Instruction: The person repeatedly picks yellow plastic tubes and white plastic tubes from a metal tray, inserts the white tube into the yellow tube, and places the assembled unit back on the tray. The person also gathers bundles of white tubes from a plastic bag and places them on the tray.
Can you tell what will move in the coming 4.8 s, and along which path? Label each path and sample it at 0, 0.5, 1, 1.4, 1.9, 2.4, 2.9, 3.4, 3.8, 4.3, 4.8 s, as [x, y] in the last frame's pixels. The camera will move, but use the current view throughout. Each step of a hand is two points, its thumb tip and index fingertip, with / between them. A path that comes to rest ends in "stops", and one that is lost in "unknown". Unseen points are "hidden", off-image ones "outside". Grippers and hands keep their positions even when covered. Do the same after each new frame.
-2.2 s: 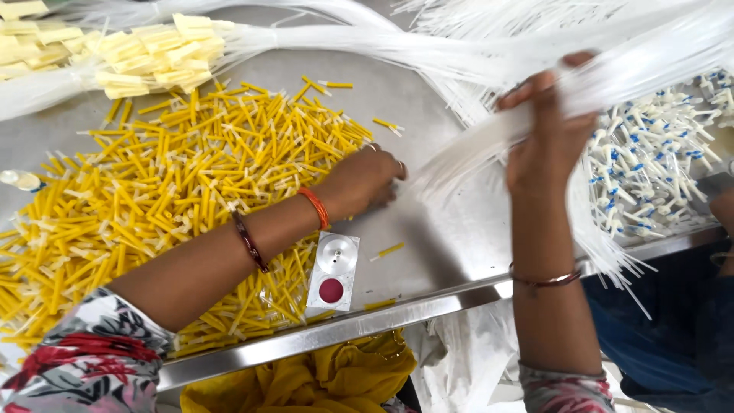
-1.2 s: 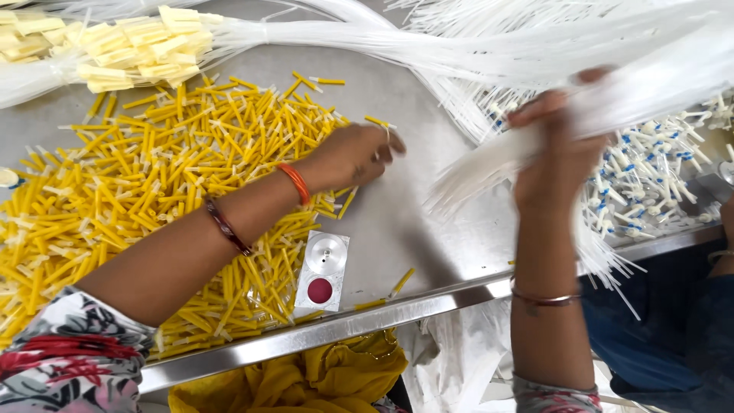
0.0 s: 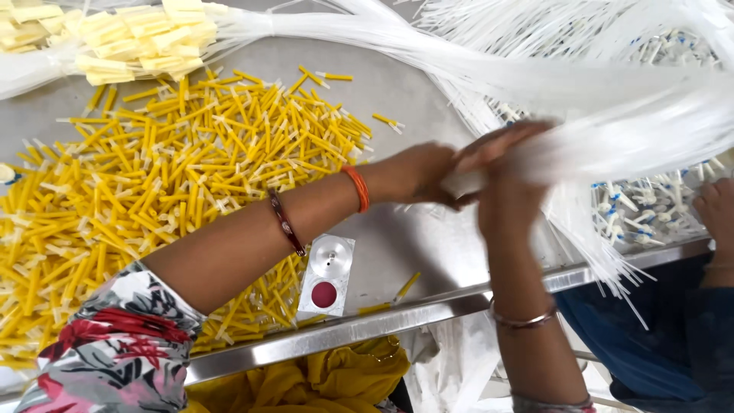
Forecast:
bundle of long white tubes: [562, 151] [578, 165] [567, 147] [567, 142] [553, 140] [527, 167] [516, 178] [512, 166] [570, 142] [525, 165] [502, 239]
left hand: [457, 210]/[453, 180] [431, 200]/[437, 173] [396, 196]/[424, 150] [442, 192]/[431, 166] [455, 176]/[440, 165] [401, 167]/[391, 153] [397, 195]/[405, 132] [433, 221]/[474, 118] [538, 179]/[548, 124] [453, 170]/[457, 76] [425, 223]/[423, 197]
right hand: [483, 141]/[504, 134] [548, 135]/[568, 135] [486, 135]/[508, 131] [521, 117]/[532, 124] [490, 123]/[504, 123] [450, 152]/[467, 150] [418, 175]/[428, 169] [403, 187]/[397, 176] [438, 139]/[444, 115] [416, 158]/[421, 158] [447, 214]/[440, 203]

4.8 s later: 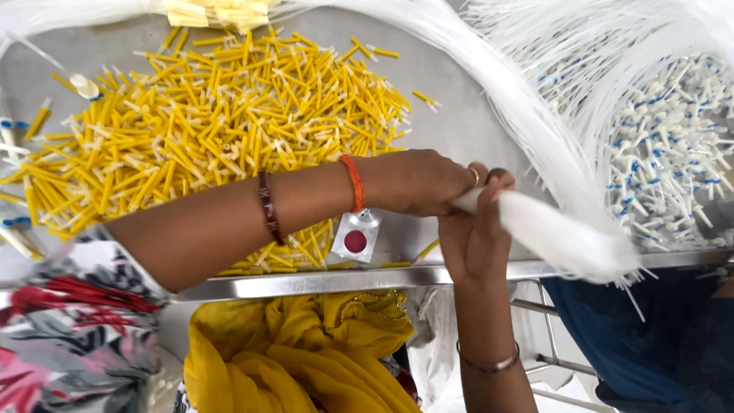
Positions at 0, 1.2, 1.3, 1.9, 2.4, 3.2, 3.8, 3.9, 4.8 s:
bundle of long white tubes: [539, 227] [406, 245] [427, 245] [414, 253] [432, 236] [405, 252] [390, 253] [405, 256] [412, 283]
short yellow tube: hidden hidden hidden hidden [283, 217] [333, 249] [338, 251] [340, 252] [336, 279]
left hand: [464, 204]/[465, 180] [333, 193]/[389, 151] [329, 184]/[342, 148] [313, 229]/[318, 221] [282, 223]/[277, 204] [332, 253]/[334, 245] [342, 256]/[337, 250] [338, 261]/[340, 252] [338, 286]/[345, 273]
right hand: [493, 194]/[485, 186] [387, 271]/[397, 243] [400, 264]/[409, 242] [394, 266]/[400, 251] [405, 248]/[408, 242] [390, 266]/[399, 255] [386, 276]/[393, 257] [392, 277]/[396, 264] [378, 297]/[384, 283]

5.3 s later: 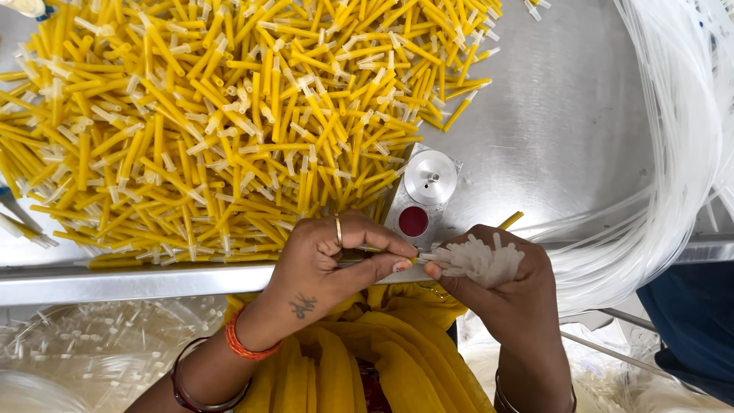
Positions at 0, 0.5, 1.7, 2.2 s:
bundle of long white tubes: [482, 260] [481, 259] [499, 244] [477, 276]
short yellow tube: [392, 256] [388, 263] [367, 268] [383, 327]
left hand: [397, 262]/[406, 248] [405, 265]/[412, 251] [377, 269]/[382, 231] [370, 352]/[380, 320]
right hand: [433, 273]/[444, 266] [437, 267]/[444, 255] [453, 266]/[463, 239] [438, 298]/[434, 298]

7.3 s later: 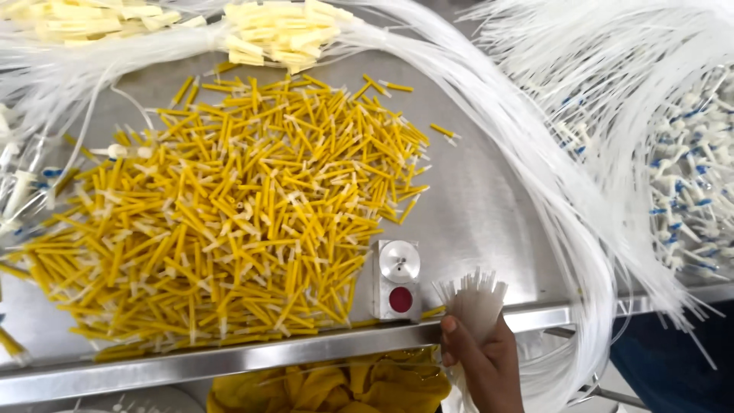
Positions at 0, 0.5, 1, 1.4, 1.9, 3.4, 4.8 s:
bundle of long white tubes: [476, 307] [477, 302] [480, 300] [474, 302] [462, 308] [474, 329] [455, 339]
short yellow tube: hidden hidden hidden [337, 230] [390, 302] [396, 325] [393, 335]
right hand: [451, 319]/[450, 314] [449, 312]/[452, 301] [443, 309]/[449, 300] [444, 316]/[445, 307] [440, 324]/[442, 310] [433, 339]/[437, 330] [418, 341]/[421, 337]

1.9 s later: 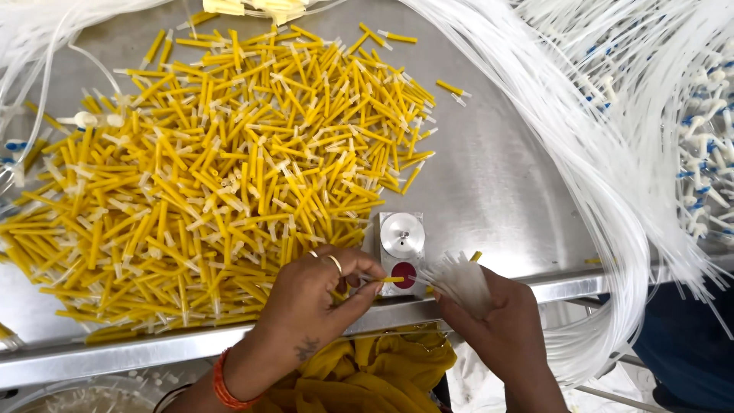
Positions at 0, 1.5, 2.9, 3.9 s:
bundle of long white tubes: [464, 285] [477, 306] [457, 317] [474, 291]
short yellow tube: [388, 280] [394, 304] [391, 314] hidden
left hand: [377, 287]/[378, 275] [393, 313]/[401, 296] [396, 321]/[401, 307] [332, 263]/[330, 248]
right hand: [441, 301]/[443, 287] [434, 316]/[437, 307] [418, 319]/[421, 314] [440, 303]/[439, 295]

